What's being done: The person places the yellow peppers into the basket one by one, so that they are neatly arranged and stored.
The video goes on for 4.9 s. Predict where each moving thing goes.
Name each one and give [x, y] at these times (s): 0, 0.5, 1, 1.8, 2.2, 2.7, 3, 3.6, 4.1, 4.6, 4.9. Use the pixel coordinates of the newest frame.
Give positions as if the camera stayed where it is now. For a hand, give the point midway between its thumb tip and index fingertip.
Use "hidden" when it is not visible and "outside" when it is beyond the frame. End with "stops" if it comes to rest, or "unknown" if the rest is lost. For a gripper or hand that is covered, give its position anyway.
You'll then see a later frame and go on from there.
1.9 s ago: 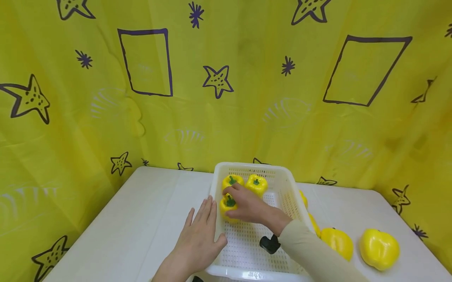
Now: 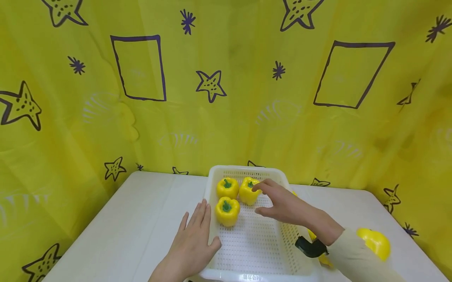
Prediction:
yellow bell pepper: [375, 244] [375, 244] [375, 244] [375, 244] [375, 244] [368, 249] [366, 247] [364, 246] [361, 240] stops
right hand: [258, 203] [284, 201] [307, 201] [338, 211] [353, 223] [368, 238] [369, 238] [367, 237] [362, 230] [359, 227] [358, 232]

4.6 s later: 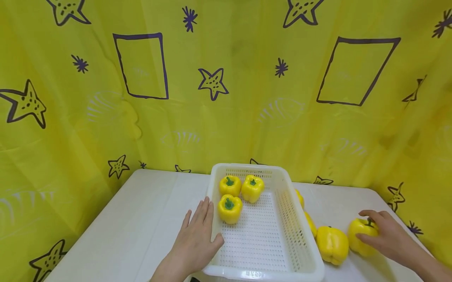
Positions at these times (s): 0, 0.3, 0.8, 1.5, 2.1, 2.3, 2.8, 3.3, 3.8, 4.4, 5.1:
yellow bell pepper: [364, 237] [364, 238] [359, 231] [350, 210] [340, 197] [334, 193] [323, 187] [304, 187] [282, 190] [265, 194] [257, 201]
right hand: [363, 225] [361, 230] [356, 220] [348, 202] [339, 191] [335, 187] [323, 183] [305, 184] [282, 187] [265, 191] [256, 196]

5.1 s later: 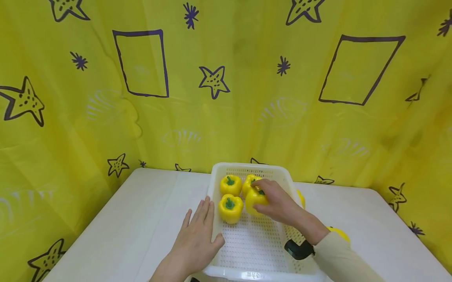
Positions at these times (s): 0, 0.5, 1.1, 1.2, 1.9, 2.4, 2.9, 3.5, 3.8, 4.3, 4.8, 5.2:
yellow bell pepper: [258, 201] [255, 207] [257, 210] [256, 210] [257, 212] [254, 208] stops
right hand: [257, 196] [254, 202] [254, 207] [253, 207] [254, 209] [253, 208] [255, 208] [255, 207] [255, 204] [272, 201] [299, 196] [319, 204]

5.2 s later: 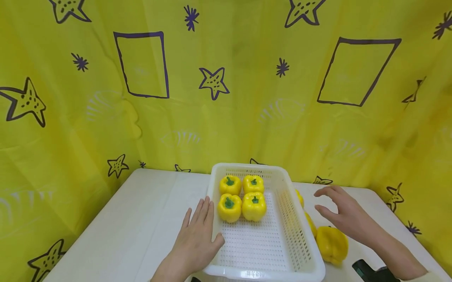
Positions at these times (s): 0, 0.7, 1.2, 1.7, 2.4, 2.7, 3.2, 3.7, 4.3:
yellow bell pepper: [332, 245] [333, 244] [333, 246] [333, 233] [334, 237] [333, 237] [332, 234] [335, 224] [334, 214]
right hand: [318, 204] [330, 226] [327, 234] [332, 230] [330, 233] [331, 233] [332, 232] [334, 221] [333, 211]

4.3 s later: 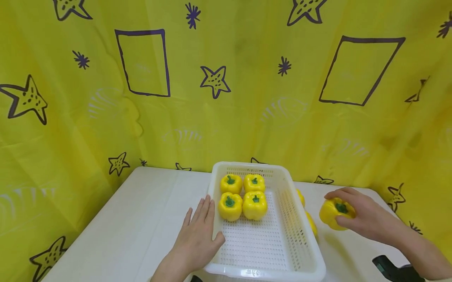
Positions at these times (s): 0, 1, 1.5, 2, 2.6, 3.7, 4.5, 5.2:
yellow bell pepper: [337, 214] [317, 198] [298, 203] [280, 209] [259, 217] [233, 225] [233, 234] [233, 233]
right hand: [335, 211] [314, 196] [295, 202] [279, 209] [258, 218] [231, 225] [230, 229] [231, 235]

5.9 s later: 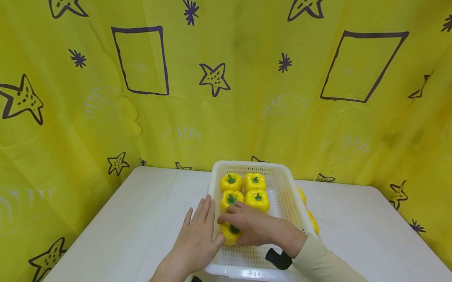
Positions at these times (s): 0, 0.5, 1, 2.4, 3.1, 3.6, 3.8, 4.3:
yellow bell pepper: [314, 222] [314, 222] [314, 222] [314, 222] [313, 221] [313, 221] [314, 222] [321, 230]
right hand: [232, 233] [229, 231] [248, 220] [308, 206] [302, 220] [298, 219] [301, 222] [314, 220]

